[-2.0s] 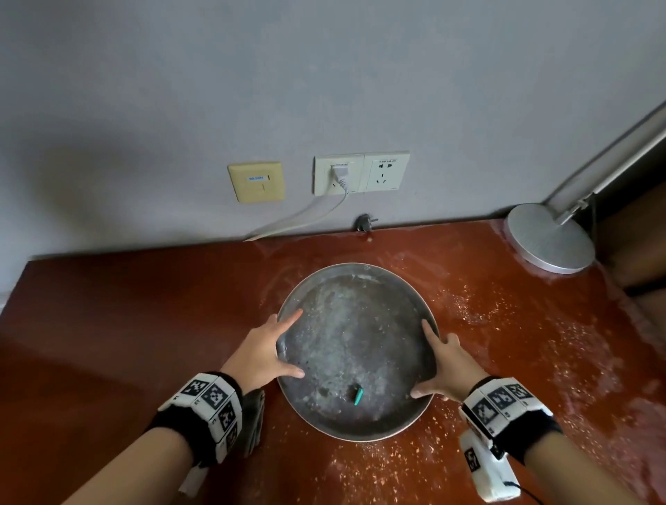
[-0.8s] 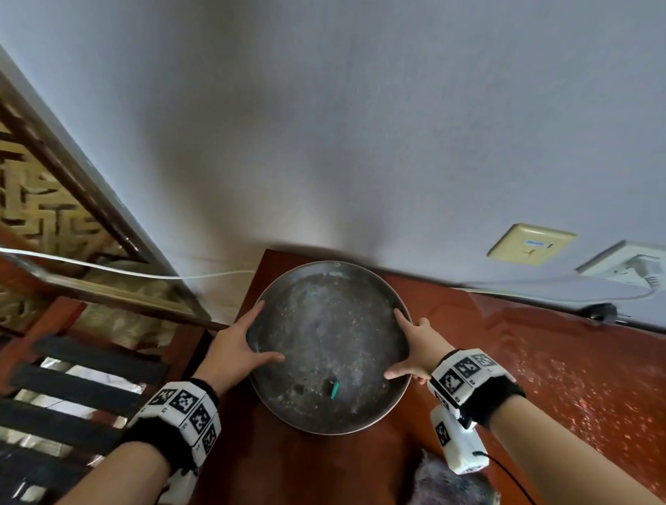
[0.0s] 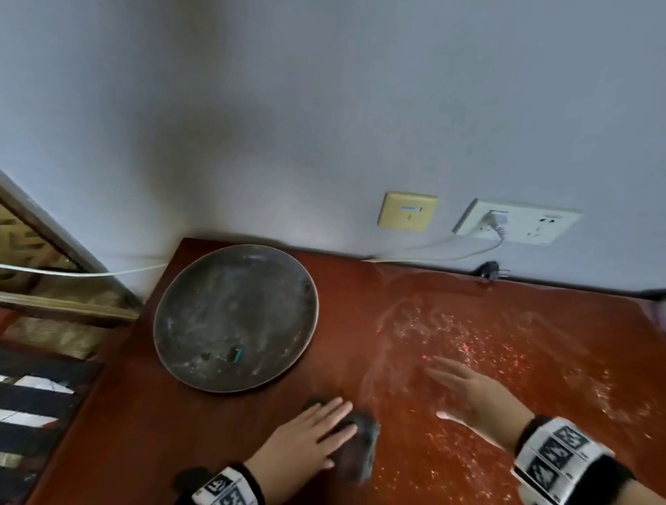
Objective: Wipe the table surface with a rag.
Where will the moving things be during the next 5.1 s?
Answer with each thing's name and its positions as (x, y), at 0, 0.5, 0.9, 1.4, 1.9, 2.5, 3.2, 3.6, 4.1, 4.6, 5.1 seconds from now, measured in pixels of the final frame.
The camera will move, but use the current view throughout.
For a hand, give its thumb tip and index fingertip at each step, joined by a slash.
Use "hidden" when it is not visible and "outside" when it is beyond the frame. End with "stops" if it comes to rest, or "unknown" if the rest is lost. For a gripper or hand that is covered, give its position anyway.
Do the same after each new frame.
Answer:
dark folded rag: (349, 439) (362, 378) (369, 295) (385, 276) (398, 298) (415, 304) (444, 313) (455, 308) (465, 307) (468, 316) (398, 292)
left hand: (318, 504)/(344, 438) (361, 445)/(374, 387) (389, 308)/(377, 283) (407, 288)/(401, 270) (415, 314)/(413, 291) (424, 318)/(431, 296) (480, 347)/(463, 311) (483, 334)/(473, 304) (490, 323)/(486, 299) (486, 332)/(486, 311) (430, 305)/(407, 288)
right hand: (427, 412)/(415, 363) (488, 382)/(474, 332) (485, 346)/(475, 295) (485, 347)/(471, 296) (484, 347)/(471, 296) (485, 348)/(471, 297) (489, 348)/(473, 297) (503, 349)/(490, 294) (504, 348)/(494, 294) (510, 356)/(508, 298) (510, 356)/(507, 298)

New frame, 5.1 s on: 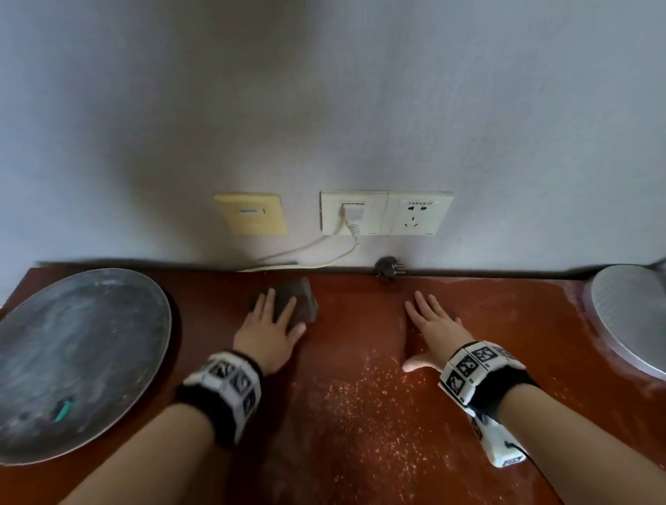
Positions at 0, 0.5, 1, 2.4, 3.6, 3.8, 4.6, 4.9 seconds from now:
dark folded rag: (286, 303) (279, 305) (286, 368) outside outside outside outside outside
left hand: (305, 320)/(292, 299) (292, 324)/(288, 299) (300, 402)/(302, 360) outside outside outside outside outside
right hand: (402, 369)/(406, 298) (402, 367)/(406, 296) (365, 476)/(346, 377) outside/(328, 464) outside outside outside outside

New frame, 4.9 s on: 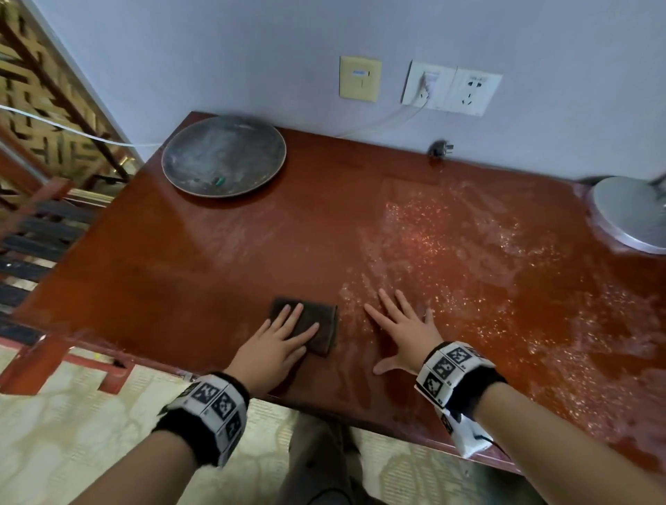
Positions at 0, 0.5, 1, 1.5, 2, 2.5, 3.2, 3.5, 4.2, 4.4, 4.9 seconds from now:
dark folded rag: (304, 325) (318, 359) (324, 386) (341, 340) (351, 288) (368, 265) (381, 261) (381, 223) (390, 212) (386, 218) (414, 203)
left hand: (309, 352)/(318, 320) (321, 381)/(326, 366) (311, 437)/(330, 403) (336, 364)/(341, 354) (367, 309)/(363, 289) (380, 287)/(380, 265) (395, 284)/(391, 270) (395, 244)/(394, 227) (367, 222)/(368, 194) (356, 241)/(351, 196) (355, 242)/(351, 196)
right hand: (372, 371)/(366, 302) (378, 367)/(374, 298) (393, 376)/(391, 304) (394, 377)/(390, 306) (393, 375)/(390, 305) (396, 362)/(395, 296) (418, 314)/(424, 256) (418, 314)/(423, 257) (403, 228)/(395, 203) (397, 233)/(377, 210) (419, 214)/(400, 193)

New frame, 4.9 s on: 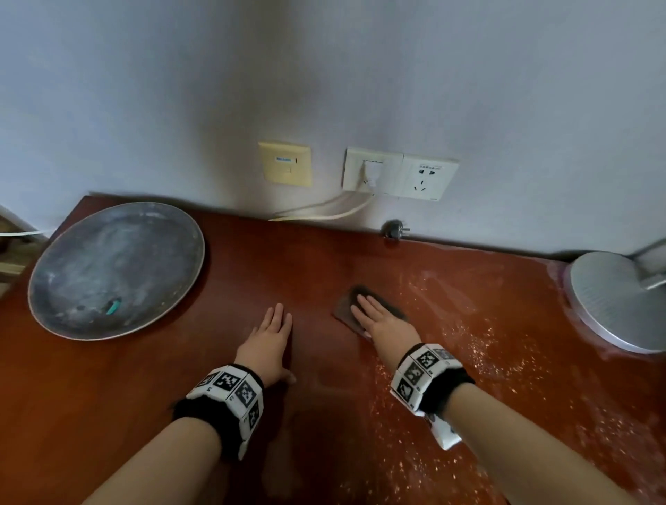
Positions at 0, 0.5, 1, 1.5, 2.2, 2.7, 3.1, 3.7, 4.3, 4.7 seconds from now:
dark folded rag: (367, 312) (372, 295) (378, 305) (406, 289) (440, 261) (430, 262) (446, 271) (463, 271) (544, 273) (538, 275)
left hand: (295, 378)/(289, 307) (296, 379)/(289, 305) (322, 348)/(310, 291) (368, 315)/(357, 256) (368, 311)/(341, 255) (368, 310)/(341, 255) (369, 310)/(341, 255) (370, 309)/(342, 255) (423, 312)/(421, 260) (424, 312)/(420, 262)
right hand: (374, 328)/(350, 299) (381, 308)/(356, 279) (385, 322)/(356, 292) (414, 307)/(393, 274) (439, 279)/(432, 245) (439, 279)/(419, 249) (457, 284)/(436, 255) (467, 284)/(452, 257) (542, 285)/(538, 259) (528, 286)/(525, 260)

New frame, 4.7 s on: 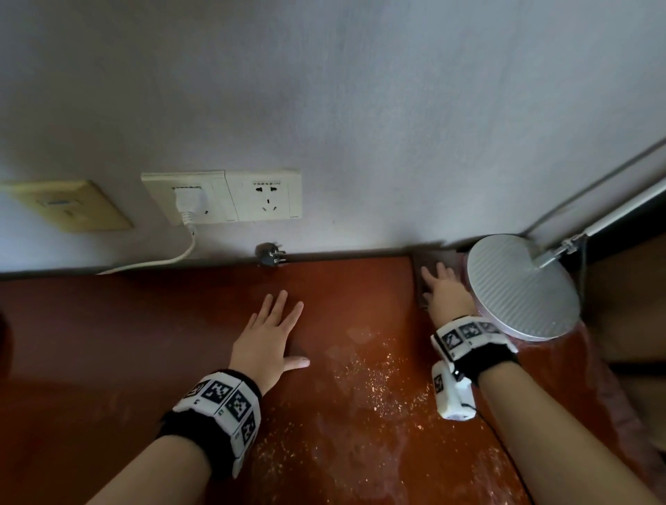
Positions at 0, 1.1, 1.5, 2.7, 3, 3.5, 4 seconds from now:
dark folded rag: (436, 275) (316, 346) (299, 370) outside outside outside outside
left hand: (312, 353)/(302, 291) (194, 421)/(220, 367) (180, 422)/(206, 370) outside/(245, 488) outside outside outside
right hand: (428, 290)/(422, 259) (322, 370)/(299, 331) (303, 402)/(276, 362) outside/(384, 469) outside/(384, 469) outside outside

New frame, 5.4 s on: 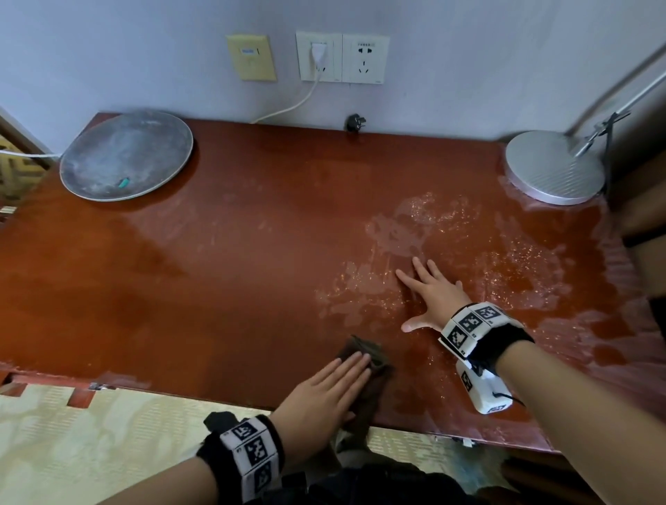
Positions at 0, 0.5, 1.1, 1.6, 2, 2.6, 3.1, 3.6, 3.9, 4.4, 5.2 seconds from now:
dark folded rag: (361, 383) (362, 366) (316, 282) (341, 275) (390, 305) (394, 262) (405, 236) (405, 224) (436, 205) (472, 197) (499, 194)
left hand: (348, 412)/(360, 371) (356, 392)/(358, 357) (323, 298)/(315, 261) (346, 290)/(341, 253) (393, 323)/(396, 281) (329, 286)/(337, 230) (335, 280)/(343, 224) (329, 282)/(339, 228) (324, 282)/(337, 226) (328, 282)/(336, 219) (396, 258)/(388, 201)
right hand: (401, 330)/(397, 267) (402, 329)/(398, 267) (407, 324)/(404, 265) (428, 334)/(425, 271) (430, 334)/(425, 271) (391, 272)/(381, 242) (404, 249)/(391, 216) (410, 236)/(386, 211) (433, 215)/(421, 191) (475, 206)/(460, 183) (502, 209)/(481, 181)

